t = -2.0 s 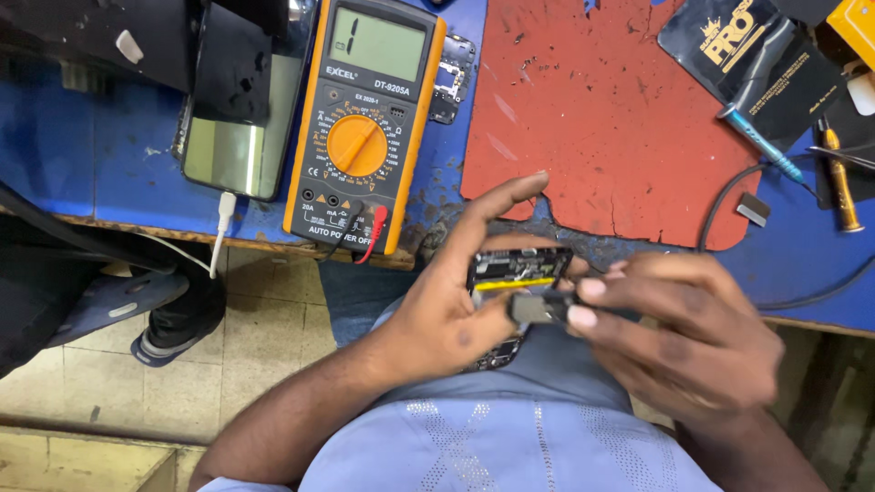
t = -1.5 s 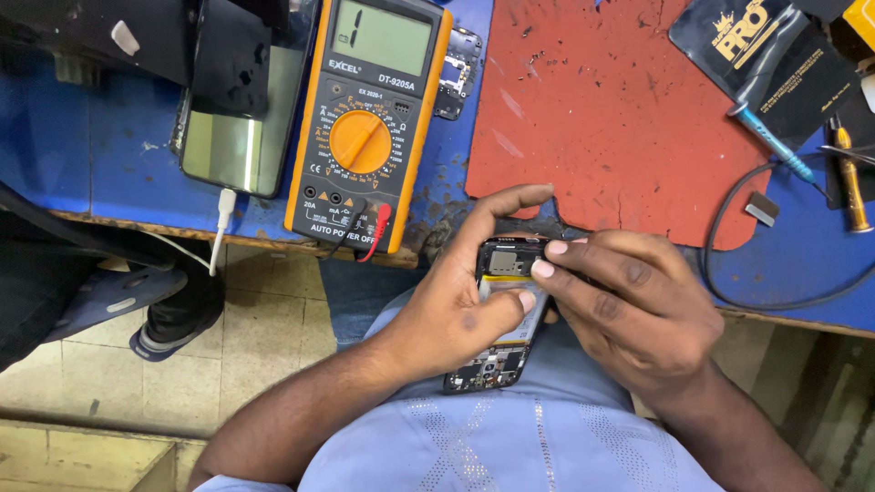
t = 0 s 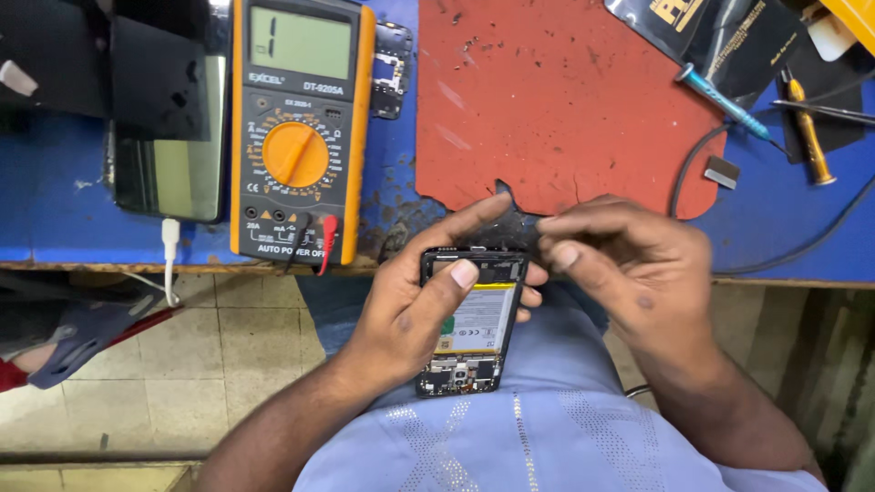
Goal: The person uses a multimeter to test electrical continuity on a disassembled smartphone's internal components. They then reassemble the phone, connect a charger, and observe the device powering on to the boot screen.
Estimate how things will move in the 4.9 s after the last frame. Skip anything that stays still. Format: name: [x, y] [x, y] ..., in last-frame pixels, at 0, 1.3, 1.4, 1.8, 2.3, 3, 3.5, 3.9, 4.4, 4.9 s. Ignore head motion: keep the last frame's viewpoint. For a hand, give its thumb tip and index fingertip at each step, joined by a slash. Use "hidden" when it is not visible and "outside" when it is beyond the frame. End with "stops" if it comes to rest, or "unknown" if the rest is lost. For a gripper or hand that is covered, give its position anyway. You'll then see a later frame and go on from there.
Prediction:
black OnePlus phone with open back: [469, 323] [484, 298] [489, 306] [548, 196] [528, 153] [526, 160] [529, 157] [537, 155] stops
small black phone speaker module: [489, 271] [493, 198] [504, 198] hidden hidden hidden hidden hidden hidden hidden
left hand: [467, 264]/[497, 200] [492, 207]/[532, 158] [489, 197]/[541, 156] [471, 234]/[510, 148] [517, 160]/[517, 124] [523, 154]/[524, 116] [529, 153]/[532, 116] [539, 150]/[541, 111] [543, 146]/[545, 108] unknown
right hand: [564, 250]/[554, 229] [514, 277]/[493, 279] [517, 281]/[501, 277] [582, 231]/[593, 203] [570, 216]/[637, 140] [568, 218]/[610, 135] [566, 216]/[613, 133] [571, 210]/[620, 129] stops

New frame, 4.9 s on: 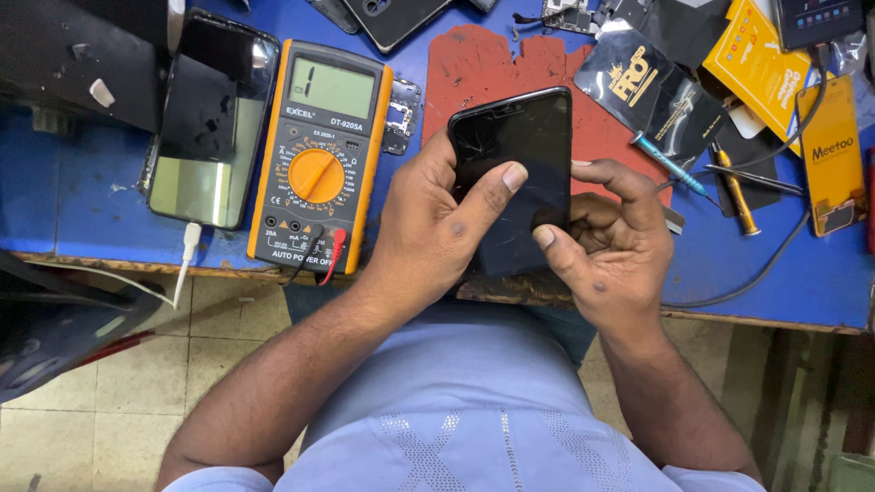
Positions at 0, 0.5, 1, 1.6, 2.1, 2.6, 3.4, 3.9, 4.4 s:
black OnePlus phone with open back: [514, 180] [516, 180] [518, 177] [526, 161] [553, 153] [551, 156] [555, 139] [585, 115] [588, 130]
orange and grey multimeter: [320, 157] [320, 157] [320, 157] [314, 156] [306, 183] hidden hidden hidden outside
black phone with glossy loose screen: [212, 122] [212, 122] [212, 122] [212, 122] [212, 122] [212, 122] [212, 122] [233, 158] [235, 158]
right hand: [543, 232]/[584, 166] [543, 230]/[582, 167] [541, 238]/[581, 162] [523, 248]/[534, 195] [521, 240]/[544, 188] [524, 249]/[539, 193] [521, 233]/[538, 170] [541, 210]/[567, 158] [548, 218]/[572, 171]

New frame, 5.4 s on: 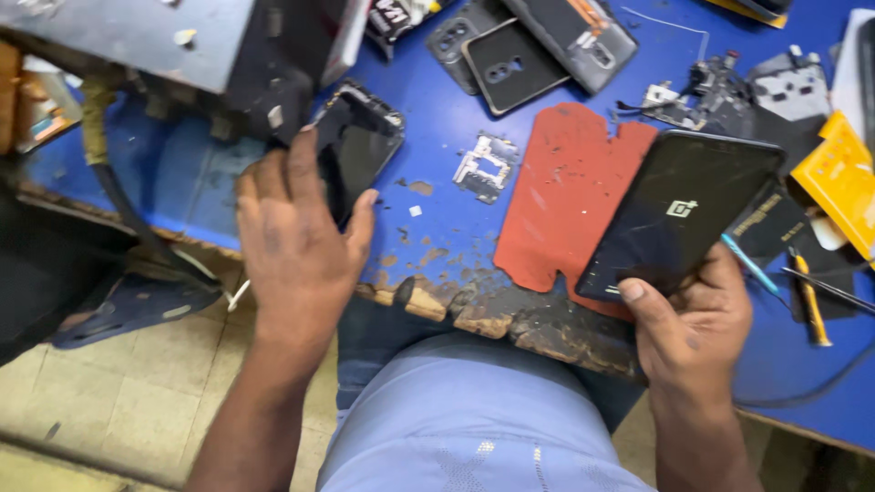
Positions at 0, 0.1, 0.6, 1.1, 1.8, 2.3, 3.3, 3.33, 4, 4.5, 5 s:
black OnePlus phone with open back: [675, 216] [679, 218] [631, 252] [592, 254] [597, 259] stops
phone with Meetoo screen film: outside outside outside outside outside outside outside outside outside [846, 152] [783, 165]
left hand: [369, 200]/[302, 128] [374, 197]/[305, 125] [449, 215]/[441, 180] [526, 197]/[537, 166] [690, 98]/[736, 57] [687, 119]/[752, 66] [688, 126]/[742, 87] [687, 127]/[741, 88] [795, 159]/[816, 97] [824, 152]/[825, 118] [773, 168]/[774, 143]
right hand: [627, 285]/[671, 229] [626, 286]/[671, 226] [687, 281]/[685, 243] [636, 318]/[630, 255] outside outside outside outside outside [774, 226]/outside [714, 229]/outside

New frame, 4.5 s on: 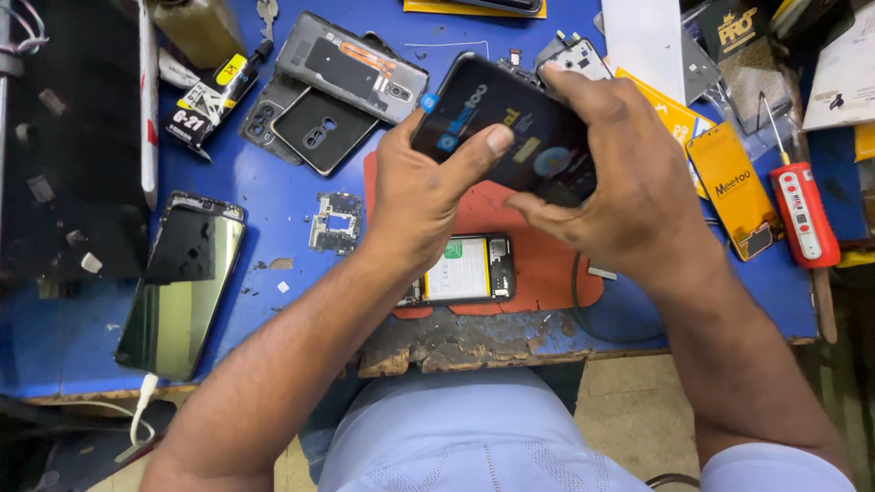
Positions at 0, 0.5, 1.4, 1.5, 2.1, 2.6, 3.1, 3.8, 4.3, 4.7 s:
phone with Meetoo screen film: [509, 134] [484, 158] stops
left hand: [502, 137]/[497, 112] [476, 163]/[473, 144] [481, 169]/[481, 156] [481, 168]/[481, 156] [480, 167]/[482, 155] stops
right hand: [512, 201]/[556, 74] [487, 219]/[540, 125] [492, 216]/[537, 132] [491, 216]/[538, 131] [487, 216]/[536, 130] stops

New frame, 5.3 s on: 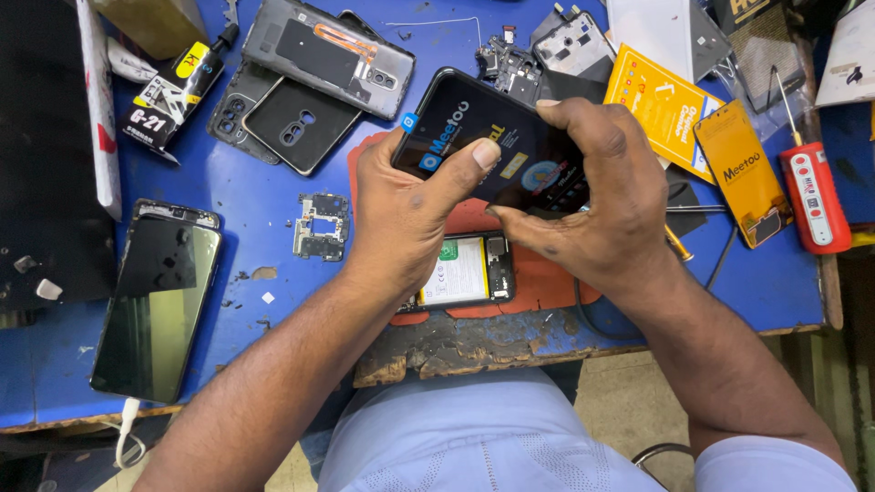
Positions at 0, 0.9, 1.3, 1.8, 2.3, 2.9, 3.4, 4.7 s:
phone with Meetoo screen film: [495, 145] [493, 145] [492, 146] [493, 126] [500, 128] [497, 153] [497, 157] [503, 145]
left hand: [487, 152]/[491, 138] [488, 154]/[490, 137] [488, 153]/[490, 136] [476, 137]/[468, 111] [507, 179]/[447, 35] [523, 221]/[493, 77] [498, 197]/[496, 74] [502, 198]/[470, 74]
right hand: [499, 204]/[554, 110] [497, 207]/[552, 110] [498, 206]/[553, 109] [563, 184]/[593, 89] [598, 160]/[595, 149] [522, 232]/[557, 168] [490, 241]/[499, 134] [578, 194]/[564, 151]

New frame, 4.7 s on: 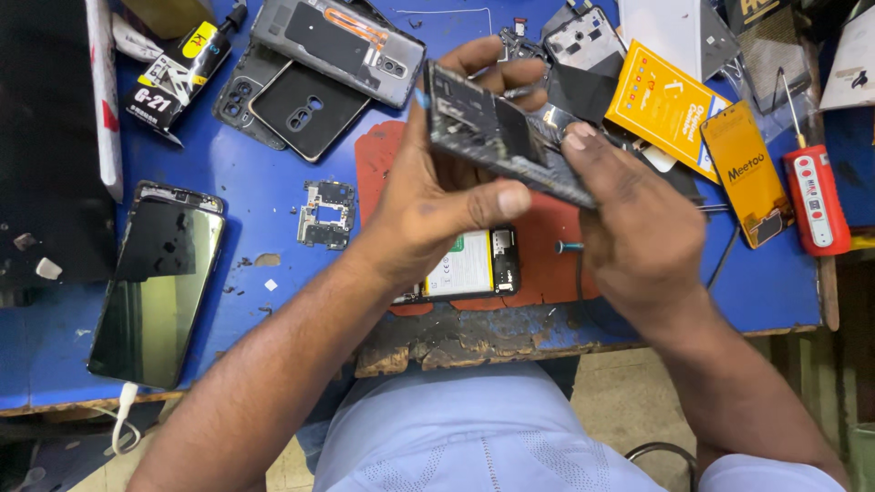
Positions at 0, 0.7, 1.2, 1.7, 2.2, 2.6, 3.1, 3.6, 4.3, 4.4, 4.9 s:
phone with Meetoo screen film: [517, 137] [521, 96] [450, 78] [454, 88] [433, 77] [430, 75] [427, 72] [427, 70] [437, 77] [436, 77] [458, 84]
left hand: [517, 190]/[487, 61] [513, 141]/[517, 111] [487, 119]/[505, 107] [505, 146]/[507, 121] [487, 129]/[482, 95] [475, 117]/[465, 80] [473, 117]/[463, 82] [478, 120]/[470, 85] [496, 131]/[495, 113] [496, 133]/[495, 112] [512, 143]/[522, 120]
right hand: [590, 190]/[578, 146] [584, 186]/[572, 134] [545, 180]/[565, 157] [542, 183]/[566, 176] [576, 160]/[582, 133] [554, 171]/[573, 159] [556, 172]/[567, 149] [567, 160]/[547, 166] [561, 163]/[547, 166] [563, 164]/[549, 161] [549, 130]/[543, 80]

